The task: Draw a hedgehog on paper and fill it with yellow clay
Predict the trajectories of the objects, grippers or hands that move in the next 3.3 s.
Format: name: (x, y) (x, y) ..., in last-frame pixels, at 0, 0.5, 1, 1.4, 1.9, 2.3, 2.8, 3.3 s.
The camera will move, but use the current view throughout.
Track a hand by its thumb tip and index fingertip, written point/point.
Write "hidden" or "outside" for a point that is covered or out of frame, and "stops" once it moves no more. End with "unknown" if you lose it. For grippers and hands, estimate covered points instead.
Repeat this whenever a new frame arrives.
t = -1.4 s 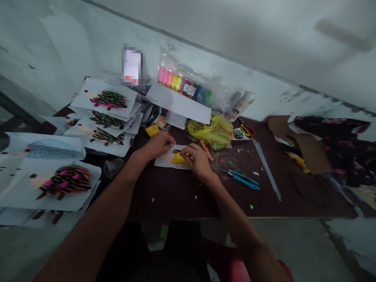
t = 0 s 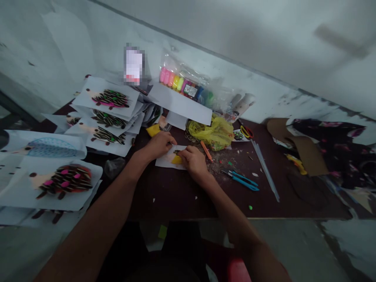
dark sunflower seed: hidden hidden hidden (183, 146) (187, 151) (181, 151) (179, 154) (179, 154)
right hand: (180, 154)/(177, 156) (192, 145)/(189, 146) (191, 137)/(190, 137) (191, 149)/(182, 147) (187, 154)/(184, 151) (184, 154)/(177, 152) (182, 155)/(177, 155) (181, 156)/(178, 157)

